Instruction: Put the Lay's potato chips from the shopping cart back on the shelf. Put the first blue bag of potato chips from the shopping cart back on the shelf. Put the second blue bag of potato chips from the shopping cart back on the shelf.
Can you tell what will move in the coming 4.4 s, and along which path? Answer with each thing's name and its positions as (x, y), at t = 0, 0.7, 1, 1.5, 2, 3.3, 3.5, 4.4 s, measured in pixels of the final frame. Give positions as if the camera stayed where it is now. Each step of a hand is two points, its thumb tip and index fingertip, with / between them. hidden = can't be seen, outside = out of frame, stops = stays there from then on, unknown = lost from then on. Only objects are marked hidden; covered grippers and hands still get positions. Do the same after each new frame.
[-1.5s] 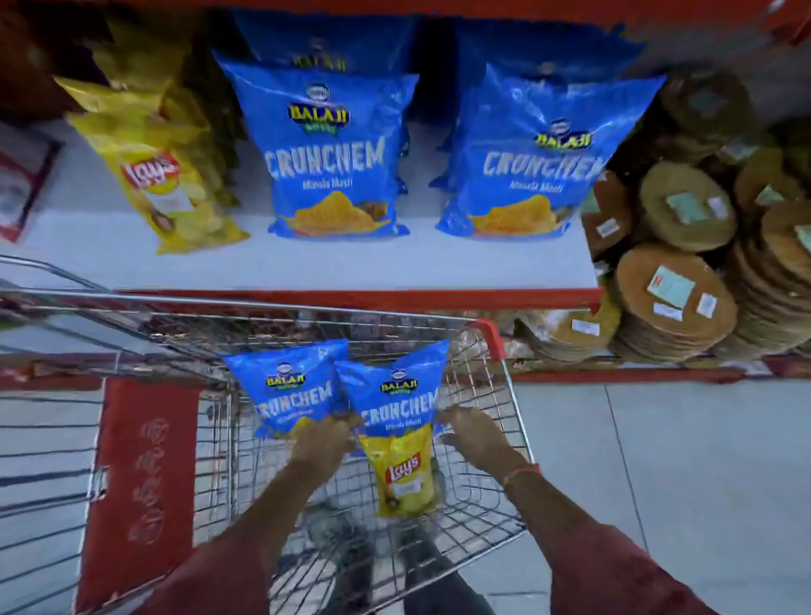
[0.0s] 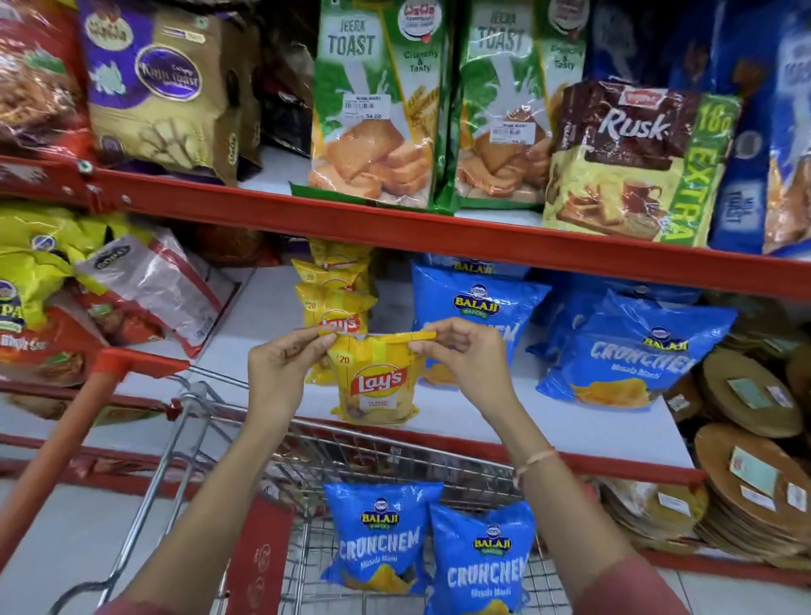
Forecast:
yellow Lay's chips bag: (378, 378) (365, 371) (363, 364) stops
blue Balaji Crunchem chips bag: (380, 538) (380, 538) (380, 538) (379, 529) (375, 546) (509, 390) stops
blue Balaji Crunchem chips bag: (484, 564) (484, 564) (484, 564) (484, 564) (484, 564) (484, 564) (484, 564) (494, 581)
left hand: (330, 341)/(331, 328) (326, 353)/(317, 336) (330, 428)/(321, 406) (342, 505)/(338, 473) (331, 510)/(337, 511) (458, 350)/(443, 323) (463, 433)/(454, 409) (454, 539)/(451, 539)
right hand: (413, 348)/(421, 339) (392, 355)/(410, 331) (403, 431)/(410, 415) (429, 528)/(429, 489) (441, 513)/(427, 501) (594, 355)/(612, 329) (574, 433)/(580, 417) (580, 594)/(567, 561)

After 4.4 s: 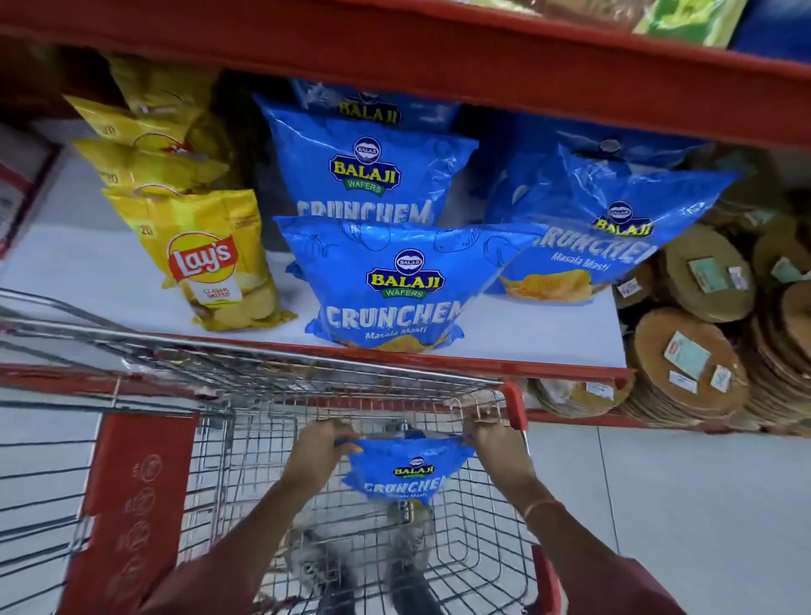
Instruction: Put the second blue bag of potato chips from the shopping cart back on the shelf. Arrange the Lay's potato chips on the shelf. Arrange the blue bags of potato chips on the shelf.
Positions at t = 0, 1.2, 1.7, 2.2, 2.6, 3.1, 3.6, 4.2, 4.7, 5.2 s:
yellow Lay's chips bag: (208, 262) (208, 262) (208, 262) (208, 262) (178, 271) (139, 269) stops
blue Balaji Crunchem chips bag: (397, 289) (397, 289) (397, 289) (397, 289) (397, 289) (397, 289) (397, 289) (353, 298) stops
blue Balaji Crunchem chips bag: (408, 470) (647, 315) (628, 317) (628, 317) (628, 317) (628, 317) (628, 317) (628, 317) (628, 317) (608, 321)
left hand: (359, 445)/(357, 443) (619, 232)/(617, 223) (577, 221)/(559, 155) (125, 261)/(116, 189) (82, 196)/(101, 195) (50, 186)/(53, 151) (292, 236)/(295, 159) (244, 211)/(248, 192) (568, 326)/(566, 254) (559, 229)/(575, 227)
right hand: (485, 484)/(477, 456) outside (684, 211)/(716, 146) (246, 214)/(249, 199) (222, 199)/(222, 204) (153, 217)/(159, 150) (417, 256)/(442, 179) (461, 236)/(451, 207) (662, 287)/(704, 231) (734, 266)/(732, 259)

